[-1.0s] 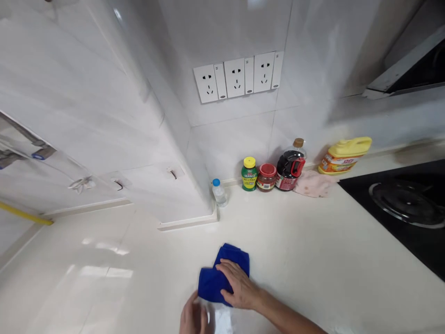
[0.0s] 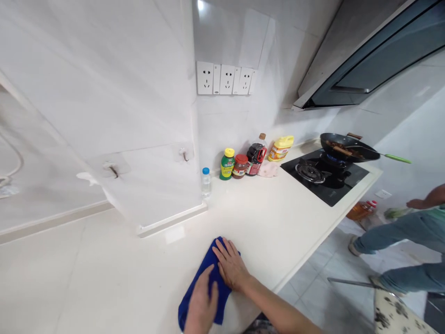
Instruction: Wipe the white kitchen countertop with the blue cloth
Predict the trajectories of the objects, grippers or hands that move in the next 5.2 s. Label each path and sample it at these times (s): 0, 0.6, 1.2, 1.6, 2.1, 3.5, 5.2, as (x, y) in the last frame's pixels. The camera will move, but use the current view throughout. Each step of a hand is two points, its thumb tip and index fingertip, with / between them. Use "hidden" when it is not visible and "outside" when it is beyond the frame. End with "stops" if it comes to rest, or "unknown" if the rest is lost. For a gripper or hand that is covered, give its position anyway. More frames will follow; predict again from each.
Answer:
blue cloth: (209, 281) (224, 258) (256, 229) (246, 258) outside (68, 244) outside
left hand: (208, 283)/(209, 269) (236, 273)/(238, 253) (267, 244)/(268, 225) (260, 280)/(255, 252) outside/(128, 326) (83, 241)/(90, 227) outside
right hand: (220, 263)/(213, 246) (239, 257)/(235, 238) (271, 228)/(269, 218) (258, 258)/(260, 241) (146, 310)/(133, 295) (93, 245)/(95, 230) outside

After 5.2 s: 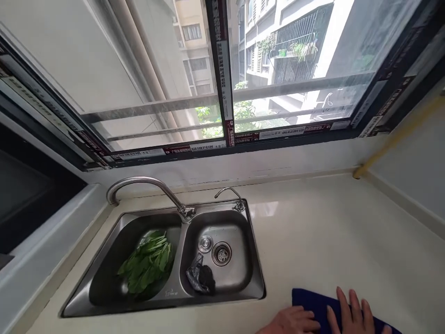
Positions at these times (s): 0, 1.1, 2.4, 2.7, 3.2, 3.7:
blue cloth: (341, 315) (323, 231) (323, 305) (295, 269) (263, 205) (250, 188)
left hand: outside (316, 259)/(311, 226) outside/(351, 322) (299, 286)/(312, 274) (273, 213)/(267, 200) (268, 188)/(251, 181)
right hand: (326, 311)/(343, 288) (316, 216)/(324, 211) outside outside outside outside

